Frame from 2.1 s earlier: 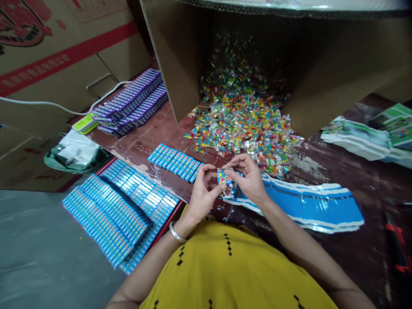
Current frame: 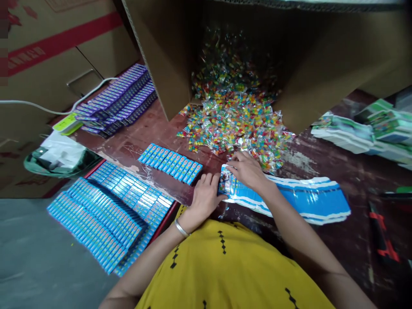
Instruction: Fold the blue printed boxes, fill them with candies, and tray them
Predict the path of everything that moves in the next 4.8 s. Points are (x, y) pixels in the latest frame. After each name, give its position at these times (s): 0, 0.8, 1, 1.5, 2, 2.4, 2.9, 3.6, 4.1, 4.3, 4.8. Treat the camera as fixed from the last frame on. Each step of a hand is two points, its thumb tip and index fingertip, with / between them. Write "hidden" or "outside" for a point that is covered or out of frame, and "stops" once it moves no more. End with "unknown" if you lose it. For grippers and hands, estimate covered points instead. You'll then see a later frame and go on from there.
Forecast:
small blue printed box: (227, 181) (221, 185) (215, 178) (217, 179) (218, 187) (218, 188) (220, 188) (218, 177) (224, 177) stops
clear-wrapped candy: hidden hidden hidden hidden hidden hidden hidden hidden (250, 154) (235, 162) hidden
left hand: (224, 196)/(221, 177) (227, 192)/(230, 181) (219, 181)/(223, 178) (218, 183)/(211, 167) (220, 186)/(209, 175) (220, 188)/(209, 174) (222, 190)/(214, 168) (212, 178)/(205, 170) (223, 186)/(219, 181) (227, 187)/(222, 180) (226, 186)/(217, 164)
right hand: (228, 167)/(228, 169) (226, 190)/(227, 186) (226, 176)/(228, 171) (222, 175)/(222, 163) (222, 174)/(224, 170) (217, 174)/(221, 173) (219, 172)/(225, 174) (255, 166)/(258, 166) (257, 153)/(255, 154) (241, 159)/(238, 161) (226, 173)/(223, 162)

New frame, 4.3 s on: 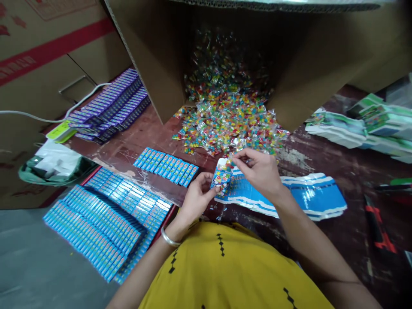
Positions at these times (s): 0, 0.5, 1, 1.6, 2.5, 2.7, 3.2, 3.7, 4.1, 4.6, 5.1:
small blue printed box: (221, 178) (214, 180) (212, 187) (212, 186) (206, 181) (207, 180) (195, 175) stops
left hand: (223, 188)/(218, 181) (221, 187)/(212, 165) (219, 187)/(208, 172) (215, 190)/(211, 169) (212, 185)/(208, 171) (211, 183)/(203, 171) (200, 177)/(194, 172) (223, 197)/(218, 179) (223, 197)/(218, 178) (233, 193)/(223, 172) (230, 196)/(235, 182)
right hand: (235, 160)/(233, 161) (221, 174)/(218, 163) (217, 172)/(222, 168) (215, 173)/(218, 173) (215, 192)/(211, 172) (214, 195)/(209, 168) (237, 163)/(234, 159) (225, 168)/(224, 167) (226, 171)/(223, 166) (230, 166)/(231, 170) (228, 195)/(229, 188)

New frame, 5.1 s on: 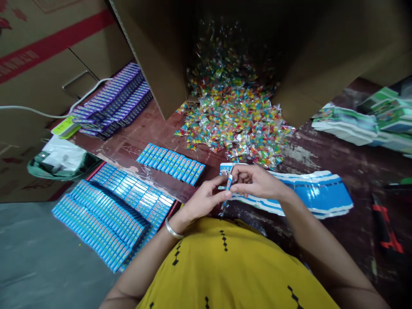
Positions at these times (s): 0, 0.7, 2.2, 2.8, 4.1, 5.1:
small blue printed box: (228, 187) (224, 176) (224, 192) (220, 174) (222, 181) (222, 184)
left hand: (233, 192)/(237, 179) (222, 179)/(214, 162) (222, 187)/(220, 179) (218, 184)/(220, 175) (225, 184)/(220, 172) (221, 186)/(219, 170)
right hand: (231, 191)/(232, 185) (226, 171)/(226, 160) (232, 170)/(230, 172) (240, 146)/(241, 146) (224, 172)/(225, 172) (223, 171)/(225, 176)

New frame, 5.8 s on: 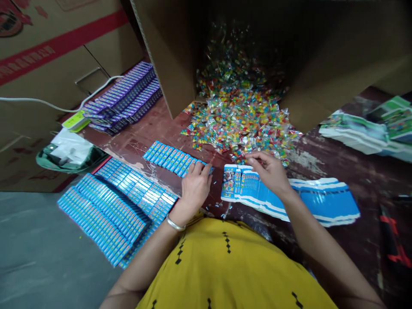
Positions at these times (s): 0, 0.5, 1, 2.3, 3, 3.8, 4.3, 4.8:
small blue printed box: (229, 183) (230, 180) (237, 180) (231, 176) (231, 187) (230, 191) (229, 193) (225, 177)
left hand: (210, 175)/(212, 164) (230, 195)/(232, 175) (236, 195)/(233, 173) (230, 180)/(221, 165) (228, 184)/(228, 172) (230, 188)/(227, 170) (227, 187)/(220, 181) (223, 186)/(221, 174)
right hand: (252, 159)/(246, 158) (232, 166)/(231, 167) (243, 169)/(243, 170) (237, 173)/(238, 169) (236, 174)/(238, 173) (231, 173)/(238, 177) (245, 168)/(241, 166) (231, 157)/(234, 150)

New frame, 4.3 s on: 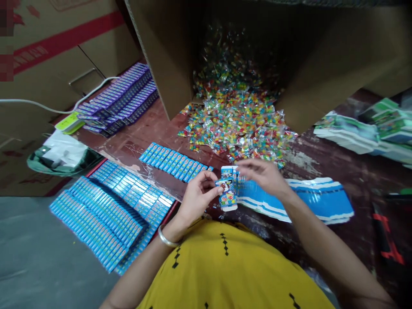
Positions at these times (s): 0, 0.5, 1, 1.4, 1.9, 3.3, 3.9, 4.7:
small blue printed box: (227, 194) (222, 177) (225, 173) (227, 176) (226, 181) (225, 185) (213, 180) (198, 169)
row of filled blue boxes: (176, 164) (176, 164) (176, 164) (176, 164) (176, 164) (176, 164) (176, 164) (167, 158)
clear-wrapped candy: hidden (232, 150) (254, 140) (230, 162) hidden hidden hidden hidden
left hand: (224, 188)/(217, 182) (220, 187)/(218, 175) (222, 180)/(220, 175) (226, 184)/(225, 178) (227, 185)/(220, 168) (224, 188)/(220, 173) (214, 188)/(210, 176) (196, 176)/(194, 160)
right hand: (242, 169)/(238, 167) (229, 158)/(232, 150) (257, 138)/(254, 142) (232, 161)/(230, 165) (230, 172)/(226, 165) (224, 173)/(227, 178) (220, 177)/(215, 174) (237, 164)/(235, 166)

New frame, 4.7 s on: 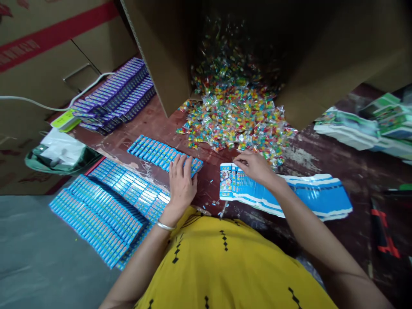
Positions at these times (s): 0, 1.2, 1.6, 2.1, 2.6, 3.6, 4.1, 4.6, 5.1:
small blue printed box: (227, 181) (216, 189) (218, 184) (212, 170) (207, 177) (210, 183) (204, 187) (205, 185) (210, 188)
row of filled blue boxes: (165, 156) (129, 142) (127, 142) (133, 142) stops
left hand: (195, 174)/(193, 158) (153, 160)/(145, 143) (155, 161)/(146, 145) (222, 187)/(209, 164) (217, 178)/(223, 169) (217, 181)/(212, 169) (214, 183)/(204, 170) (214, 185)/(207, 164) (211, 184)/(206, 176)
right hand: (236, 161)/(234, 163) (225, 170)/(228, 170) (226, 166)/(231, 169) (221, 153)/(229, 156) (220, 176)/(217, 167) (219, 169)/(219, 169) (211, 169)/(217, 168) (211, 167)/(217, 169) (219, 172)/(218, 171)

